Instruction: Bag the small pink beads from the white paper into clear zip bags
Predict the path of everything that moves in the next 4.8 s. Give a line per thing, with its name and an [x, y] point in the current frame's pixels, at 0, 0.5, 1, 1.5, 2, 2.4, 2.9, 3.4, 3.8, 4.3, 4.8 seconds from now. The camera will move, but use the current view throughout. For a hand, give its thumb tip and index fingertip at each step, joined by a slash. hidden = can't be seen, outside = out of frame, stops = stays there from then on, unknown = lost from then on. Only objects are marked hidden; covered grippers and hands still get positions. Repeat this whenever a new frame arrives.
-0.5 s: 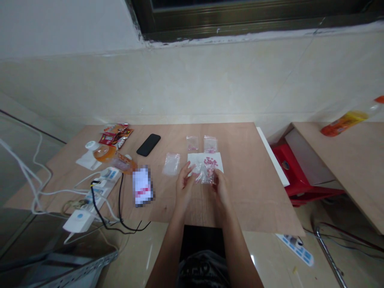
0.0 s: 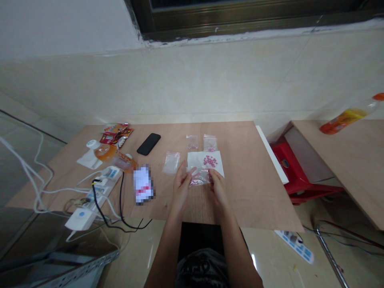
clear zip bag: [200, 176] [199, 176] [199, 178] [197, 176] [181, 169] [170, 170] [164, 165] [170, 162] [172, 160] stops
left hand: [193, 171]/[185, 161] [190, 172]/[187, 162] [195, 176]/[191, 168] [194, 175]/[190, 168] [185, 171]/[174, 160] [176, 171]/[173, 166] [169, 170]/[163, 164] [176, 171]/[169, 161] [178, 170]/[174, 162] [179, 165]/[177, 158] [194, 148]/[195, 145]
right hand: [210, 170]/[206, 173] [208, 171]/[203, 173] [207, 172]/[206, 177] [205, 172]/[207, 178] [212, 163]/[211, 174] [206, 158]/[207, 164] [206, 160]/[207, 162] [206, 160]/[207, 161] [206, 159]/[208, 160] [224, 151]/[222, 159] [227, 159]/[228, 168]

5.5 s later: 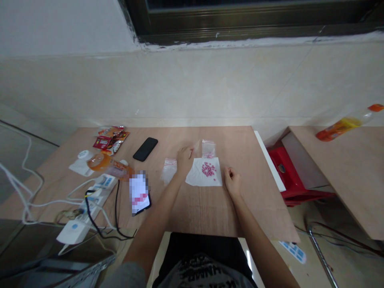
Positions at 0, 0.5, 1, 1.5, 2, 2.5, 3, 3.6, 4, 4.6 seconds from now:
clear zip bag: [193, 150] [201, 176] [196, 180] [200, 182] [199, 184] [200, 180] [202, 177] [201, 174] [195, 179] [195, 179]
left hand: [193, 151]/[195, 151] [191, 175]/[191, 174] [187, 177]/[183, 175] [200, 183]/[200, 183] [205, 187]/[205, 186] [202, 187]/[204, 188] [198, 183]/[199, 184] [201, 183]/[202, 183] [194, 181]/[194, 178] [196, 184]/[195, 174]
right hand: [226, 168]/[226, 177] [214, 175]/[211, 181] [205, 184]/[204, 190] [205, 187]/[208, 192] [206, 185]/[203, 189] [205, 186]/[207, 192] [208, 182]/[208, 181] [203, 181]/[200, 181] stops

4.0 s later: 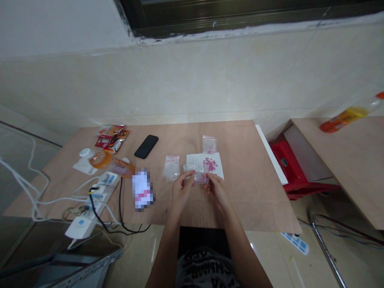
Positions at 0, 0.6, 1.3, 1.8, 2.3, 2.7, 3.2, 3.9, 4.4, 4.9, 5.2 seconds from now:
clear zip bag: [196, 174] [196, 174] [195, 173] [193, 174] [192, 173] [184, 171] [157, 172] [169, 169] [170, 167] [171, 165] [171, 164]
left hand: [194, 175]/[195, 173] [197, 178]/[195, 169] [196, 181]/[195, 172] [193, 182]/[192, 172] [192, 181]/[189, 172] [179, 174]/[177, 168] [166, 175]/[153, 172] [176, 174]/[168, 174] [178, 175]/[171, 172] [179, 167]/[171, 166] [176, 166]/[169, 163]
right hand: [207, 174]/[202, 176] [205, 174]/[203, 175] [202, 173]/[202, 176] [201, 173]/[201, 179] [201, 174]/[203, 183] [205, 168]/[206, 178] [205, 161]/[207, 166] [206, 161]/[208, 163] [206, 161]/[208, 163] [214, 161]/[215, 161] [235, 170]/[236, 169]

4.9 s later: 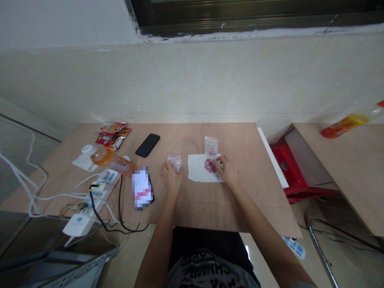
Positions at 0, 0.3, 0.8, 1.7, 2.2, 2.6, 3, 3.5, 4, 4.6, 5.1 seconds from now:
clear zip bag: [211, 146] [211, 146] [211, 146] [211, 146] [211, 146] [211, 146] [207, 161] [203, 182] [209, 189] [209, 192] [209, 188]
left hand: [181, 167]/[173, 166] [178, 166]/[171, 162] [182, 160]/[176, 151] [184, 156]/[180, 148] [208, 149]/[204, 150] [206, 147]/[207, 147] [199, 163]/[198, 163] [193, 178]/[195, 178] [213, 192]/[210, 188] [210, 188]/[208, 199] [208, 186]/[206, 196]
right hand: [216, 162]/[217, 162] [237, 172]/[237, 171] [230, 170]/[228, 170] [222, 164]/[221, 164] [228, 172]/[227, 172] [228, 173]/[227, 173] [228, 168]/[224, 173] [212, 178]/[213, 189] [211, 184]/[215, 190] [210, 185]/[212, 194] [209, 184]/[209, 192]

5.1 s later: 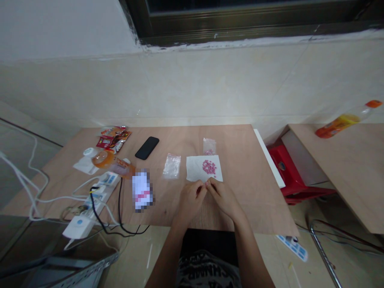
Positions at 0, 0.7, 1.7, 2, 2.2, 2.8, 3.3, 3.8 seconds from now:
clear zip bag: [206, 188] [205, 188] [206, 183] [203, 184] [204, 185] [202, 185] [200, 175] [197, 170]
left hand: [205, 186]/[203, 196] [199, 183]/[200, 190] [209, 190]/[211, 190] [194, 178]/[196, 178] [199, 180]/[201, 182] [196, 180]/[198, 180] [195, 173]/[194, 176] [193, 162]/[193, 165]
right hand: [206, 183]/[206, 191] [207, 186]/[210, 195] [206, 177]/[200, 185] [214, 176]/[205, 181] [215, 176]/[205, 181] [210, 177]/[203, 180] [205, 164]/[203, 172] [201, 161]/[201, 167]

